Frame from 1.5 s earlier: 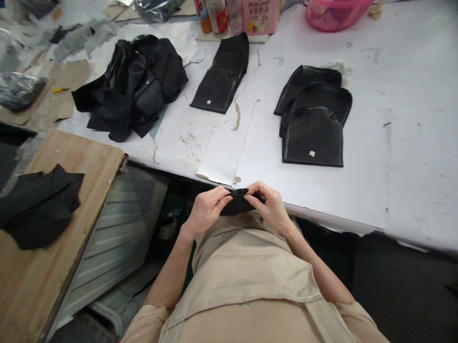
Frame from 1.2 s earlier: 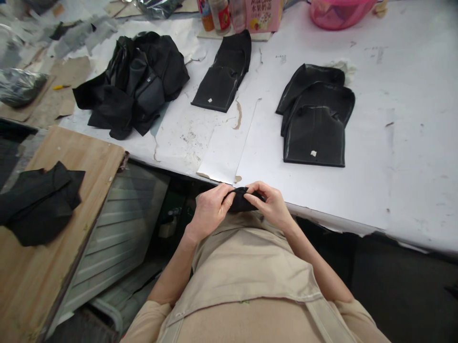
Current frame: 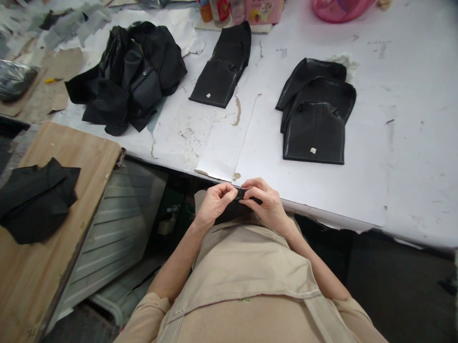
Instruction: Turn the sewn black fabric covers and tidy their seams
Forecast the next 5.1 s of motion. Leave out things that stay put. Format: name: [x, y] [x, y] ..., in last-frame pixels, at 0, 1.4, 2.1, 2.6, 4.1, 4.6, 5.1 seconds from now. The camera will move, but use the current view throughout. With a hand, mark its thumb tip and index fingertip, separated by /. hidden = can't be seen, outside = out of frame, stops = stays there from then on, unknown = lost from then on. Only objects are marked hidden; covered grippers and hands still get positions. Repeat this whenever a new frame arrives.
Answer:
left hand: [238, 190]/[234, 198] [243, 196]/[237, 201] [243, 196]/[240, 201] [243, 194]/[239, 199] [221, 194]/[215, 200] [203, 183]/[202, 193] [206, 183]/[209, 193]
right hand: [243, 200]/[245, 204] [247, 198]/[247, 189] [248, 195]/[250, 199] [247, 197]/[250, 199] [247, 199]/[253, 202] [268, 185]/[271, 192] [274, 173]/[277, 186]

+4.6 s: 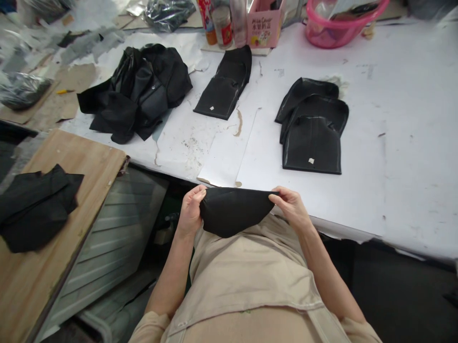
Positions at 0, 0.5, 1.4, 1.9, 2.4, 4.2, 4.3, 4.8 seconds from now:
black fabric cover: [235, 210] [243, 209] [241, 202] [152, 206] [7, 205] stops
black fabric cover: [312, 145] [312, 145] [312, 145] [312, 145] [312, 145] [228, 191] [228, 191] [227, 198]
left hand: [206, 191]/[204, 201] [209, 191]/[211, 201] [212, 196]/[220, 205] [155, 187]/[167, 196] [113, 197]/[121, 196] unknown
right hand: [269, 194]/[271, 201] [274, 182]/[278, 194] [286, 169]/[287, 183] unknown

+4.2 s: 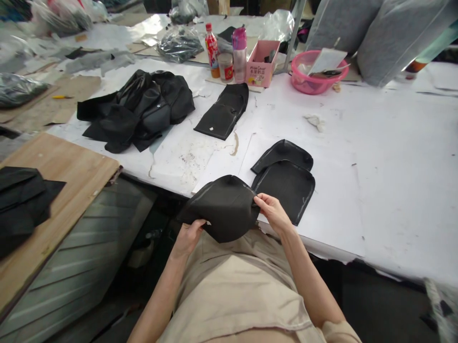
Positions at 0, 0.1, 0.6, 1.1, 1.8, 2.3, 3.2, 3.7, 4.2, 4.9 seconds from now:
black fabric cover: [223, 208] [223, 207] [223, 214] [225, 219] [231, 208] [233, 214] [234, 218] [236, 219] [223, 217] [223, 218]
right hand: [254, 198]/[254, 203] [255, 199]/[257, 206] [247, 202]/[248, 206] [244, 204]/[241, 208] [249, 212]/[250, 217] [263, 214]/[263, 216] [252, 203]/[260, 208] [250, 203]/[250, 204] [257, 201]/[251, 190] [246, 198]/[249, 201]

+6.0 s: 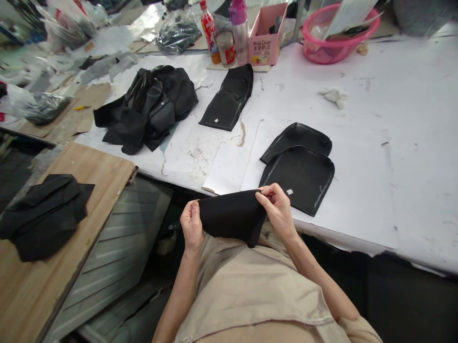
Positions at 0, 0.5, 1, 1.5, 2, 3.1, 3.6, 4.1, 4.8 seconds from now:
black fabric cover: [232, 215] [232, 209] [239, 221] [239, 227] [240, 229] [246, 230] [246, 229] [245, 229] [233, 222]
left hand: [196, 203]/[202, 206] [217, 207]/[215, 198] [233, 206]/[233, 216] [240, 207]/[237, 213] [240, 210]/[238, 214] [246, 216]/[243, 217] [243, 212]/[243, 217] [246, 215]/[245, 217] [227, 210]/[222, 217]
right hand: [258, 193]/[264, 197] [244, 204]/[251, 206] [239, 215]/[247, 211] [241, 215]/[245, 219] [241, 219]/[247, 221] [249, 212]/[249, 208] [249, 215]/[253, 217] [250, 213]/[253, 216] [253, 213]/[253, 216]

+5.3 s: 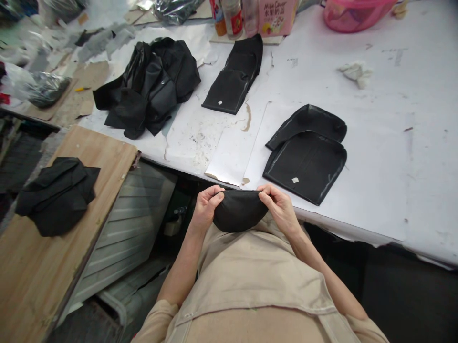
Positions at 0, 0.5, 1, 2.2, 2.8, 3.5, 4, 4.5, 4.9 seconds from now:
left hand: [224, 193]/[219, 204] [224, 194]/[226, 201] [224, 195]/[228, 199] [236, 199]/[232, 204] [236, 200]/[231, 204] [220, 193]/[216, 199] [219, 194]/[215, 200] stops
right hand: [261, 192]/[266, 202] [260, 193]/[265, 202] [254, 198]/[259, 204] [243, 203]/[247, 207] [242, 200]/[249, 204] [258, 195]/[266, 198] stops

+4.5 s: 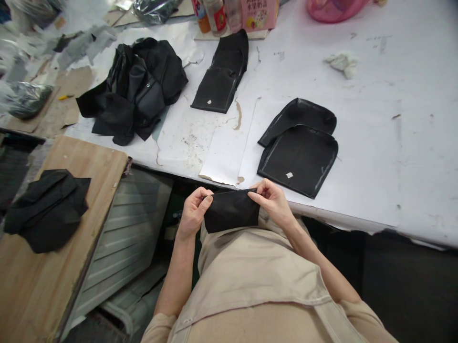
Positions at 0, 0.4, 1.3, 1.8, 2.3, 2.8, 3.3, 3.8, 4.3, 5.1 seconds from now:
black fabric cover: [231, 211] [231, 209] [239, 206] [240, 208] [243, 208] [244, 210] [248, 208] [242, 211] [238, 211] [231, 214]
left hand: [212, 197]/[208, 203] [210, 198]/[207, 202] [240, 198]/[239, 204] [242, 197]/[239, 201] [243, 200]/[239, 204] [243, 202]/[240, 206] [242, 202]/[241, 206] [242, 199]/[240, 204] [243, 201]/[241, 205] [231, 200]/[226, 210]
right hand: [250, 193]/[261, 197] [250, 194]/[261, 197] [243, 206]/[249, 203] [244, 204]/[248, 206] [244, 200]/[247, 193] [248, 201]/[250, 194] [247, 210]/[246, 202] [246, 201]/[250, 203] [246, 200]/[249, 202] [241, 203]/[246, 202]

